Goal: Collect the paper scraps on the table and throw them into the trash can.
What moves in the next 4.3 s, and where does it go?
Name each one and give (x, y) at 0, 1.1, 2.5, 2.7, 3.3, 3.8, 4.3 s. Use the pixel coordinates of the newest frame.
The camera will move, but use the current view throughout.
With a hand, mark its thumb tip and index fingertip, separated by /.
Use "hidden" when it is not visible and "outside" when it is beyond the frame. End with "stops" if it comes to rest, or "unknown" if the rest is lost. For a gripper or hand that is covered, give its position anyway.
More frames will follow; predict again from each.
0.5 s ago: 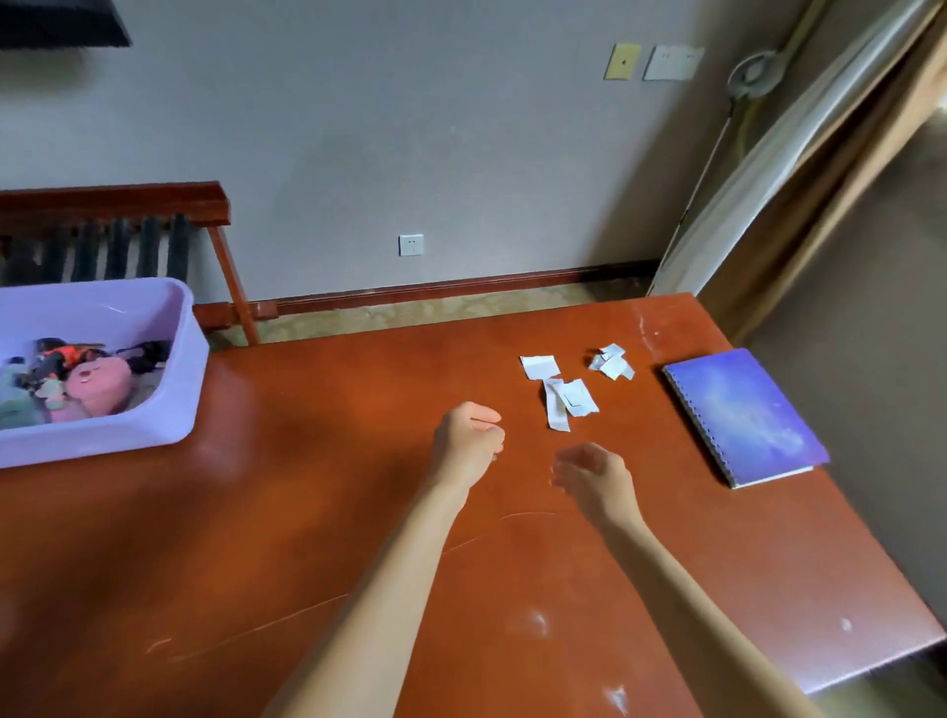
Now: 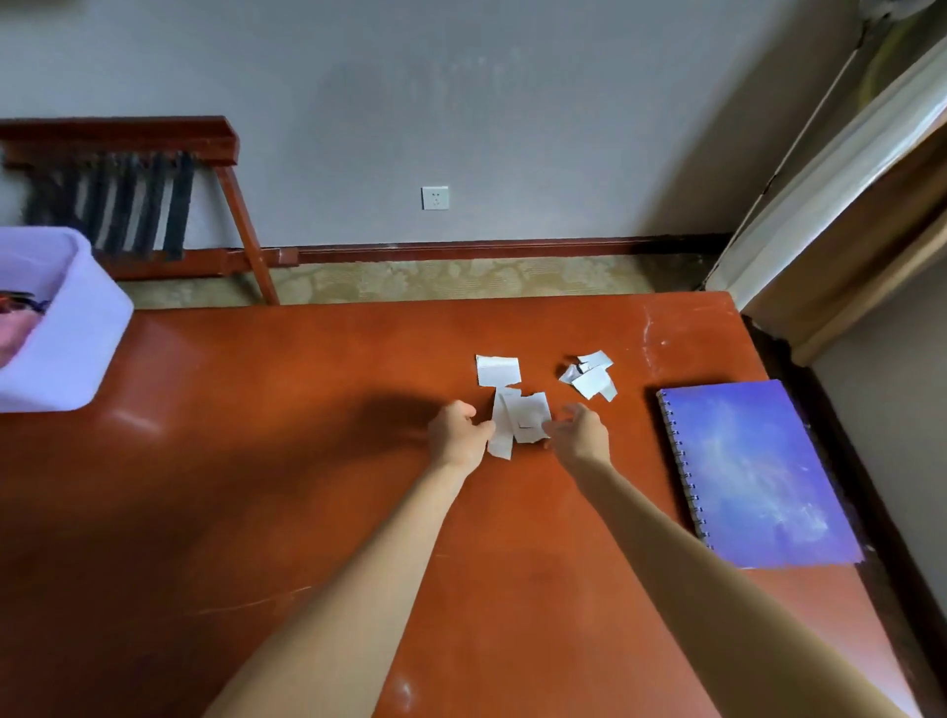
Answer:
bunch of larger white paper scraps: (511, 409) (514, 386) (202, 521) (110, 557) outside outside outside
bunch of smaller white paper scraps: (590, 376) (589, 383) (316, 527) (224, 550) outside outside outside
left hand: (490, 426)/(491, 425) (509, 373)/(495, 364) (186, 518)/(172, 508) (92, 563)/(77, 552) outside outside outside
right hand: (548, 421)/(559, 408) (577, 390)/(598, 365) (311, 508)/(309, 514) (220, 532)/(216, 537) outside outside outside

